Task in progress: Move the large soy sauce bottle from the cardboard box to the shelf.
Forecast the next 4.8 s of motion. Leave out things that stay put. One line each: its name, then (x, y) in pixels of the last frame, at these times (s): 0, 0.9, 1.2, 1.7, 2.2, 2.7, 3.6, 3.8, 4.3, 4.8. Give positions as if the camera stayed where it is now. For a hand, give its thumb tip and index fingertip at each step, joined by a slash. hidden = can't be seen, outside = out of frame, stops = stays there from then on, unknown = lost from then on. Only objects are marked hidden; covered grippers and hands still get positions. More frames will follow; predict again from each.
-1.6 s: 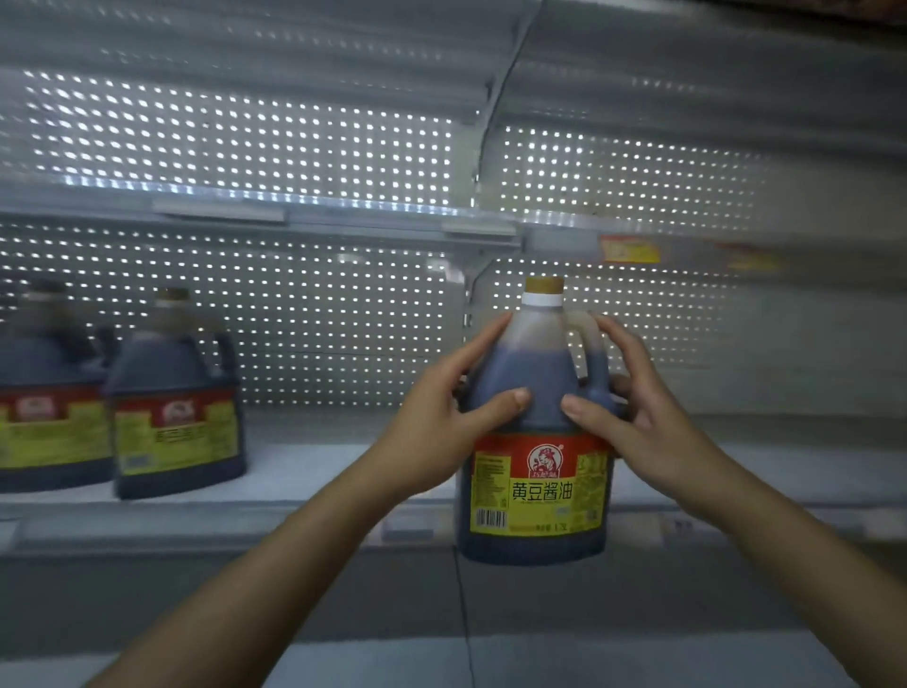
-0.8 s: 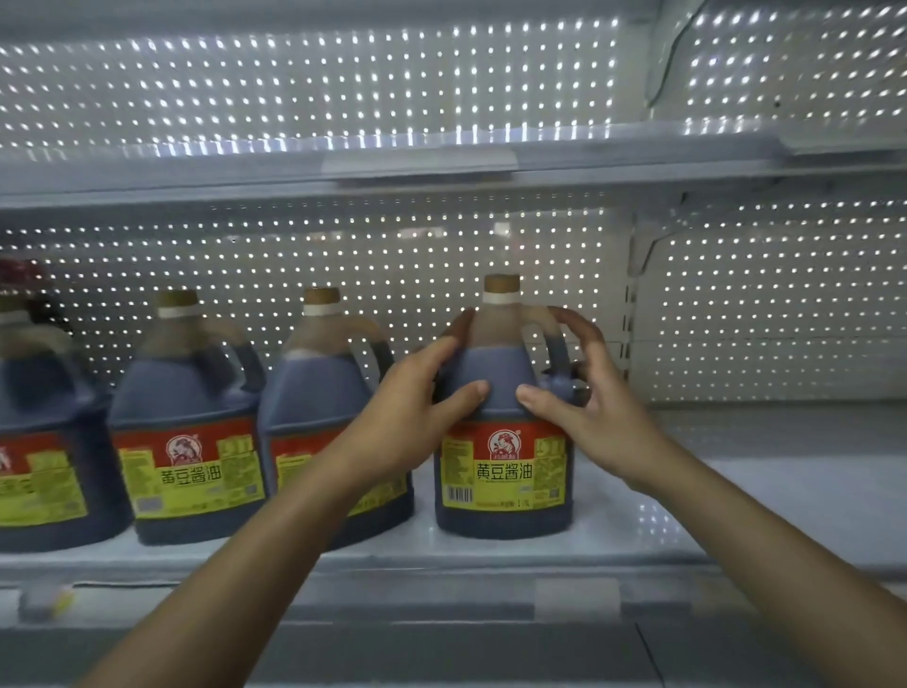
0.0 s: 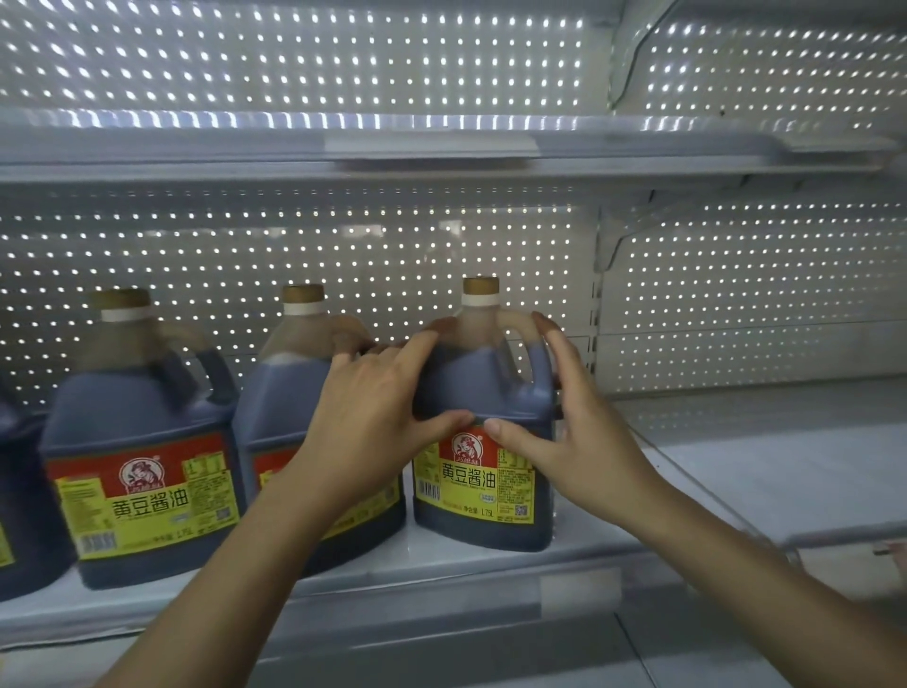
left hand: (473, 412)/(442, 339) outside outside outside outside outside outside outside outside outside
right hand: (487, 424)/(537, 315) outside unknown

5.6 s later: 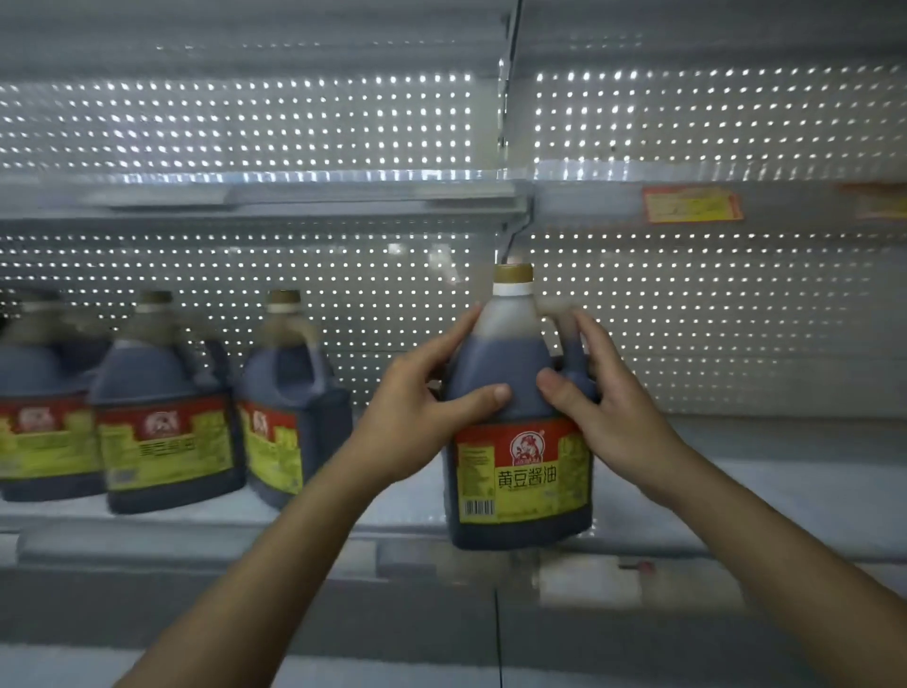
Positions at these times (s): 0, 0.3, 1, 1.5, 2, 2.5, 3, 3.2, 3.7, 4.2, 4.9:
tapered soy sauce jug with gold cap: (519, 423) (442, 417) (414, 417) (413, 416) (406, 413) stops
left hand: (501, 391)/(474, 304) (425, 382)/(402, 308) (406, 382)/(382, 318) (399, 388)/(385, 321) (580, 425)/(583, 368) outside outside outside outside outside outside
right hand: (545, 372)/(566, 300) (459, 364)/(469, 315) (431, 371)/(446, 325) (434, 376)/(448, 323) (624, 430)/(618, 388) outside outside outside outside outside outside

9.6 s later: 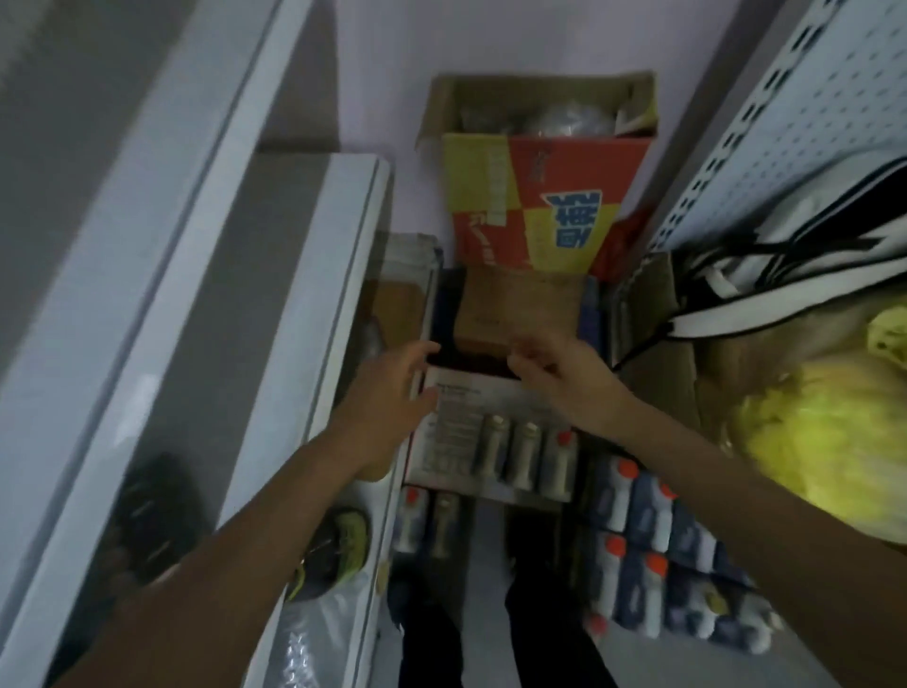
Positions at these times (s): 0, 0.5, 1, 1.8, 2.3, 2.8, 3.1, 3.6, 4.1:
rectangular soy sauce jug with gold cap: (492, 447) (492, 447) (485, 448) (460, 426) (468, 237) hidden hidden hidden hidden
left hand: (436, 388)/(439, 346) (480, 434)/(498, 414) (474, 444)/(503, 421) (436, 439)/(446, 399) (421, 257)/(386, 173) unknown
right hand: (513, 358)/(509, 342) (504, 458)/(508, 452) (468, 487)/(507, 462) (471, 460)/(486, 420) (518, 173)/(514, 141) unknown

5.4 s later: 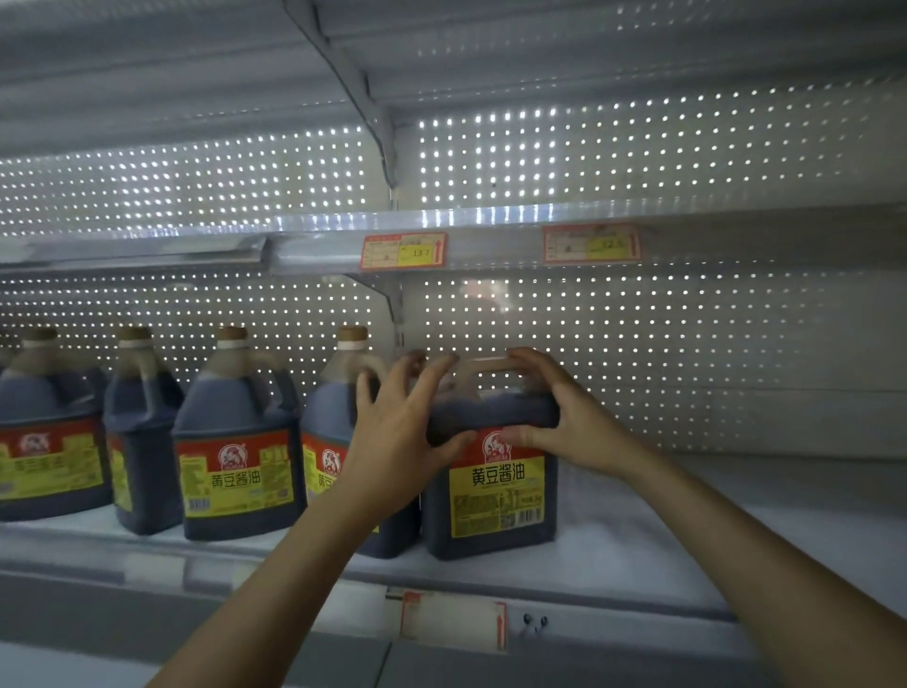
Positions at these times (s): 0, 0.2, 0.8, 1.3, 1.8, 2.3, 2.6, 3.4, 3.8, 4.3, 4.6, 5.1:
rectangular soy sauce jug with gold cap: (490, 457) (494, 460) (471, 453) stops
rectangular soy sauce jug with gold cap: outside outside outside outside outside outside outside hidden hidden outside (859, 501) (658, 474)
left hand: (474, 430)/(450, 353) (469, 418)/(464, 356) (677, 551)/(704, 497) outside outside outside outside outside unknown
right hand: (500, 433)/(508, 347) (500, 432)/(523, 345) (766, 603)/(774, 556) unknown

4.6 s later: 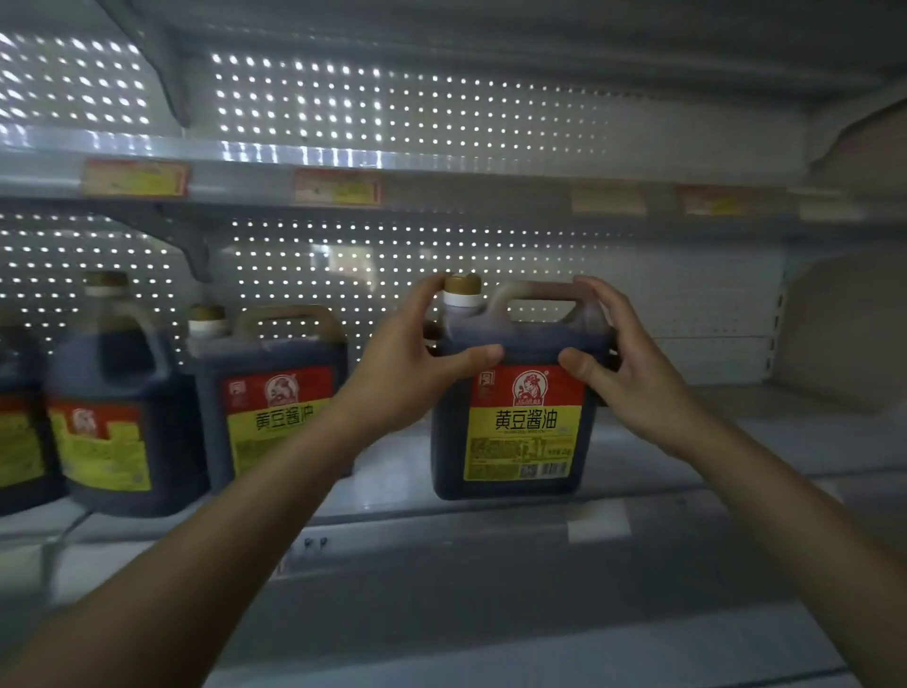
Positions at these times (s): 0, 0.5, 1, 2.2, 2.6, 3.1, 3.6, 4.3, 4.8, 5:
rectangular soy sauce jug with gold cap: (522, 393) (420, 400) (420, 400) (381, 414) (381, 414) hidden hidden hidden hidden hidden
left hand: (495, 351)/(466, 279) (400, 366)/(354, 309) (405, 369)/(358, 340) (404, 354)/(417, 293) (565, 516)/(596, 463) outside outside outside outside outside
right hand: (565, 350)/(577, 280) (450, 356)/(454, 300) (450, 354)/(453, 300) (438, 369)/(453, 315) (659, 589)/(675, 539) outside outside outside outside outside

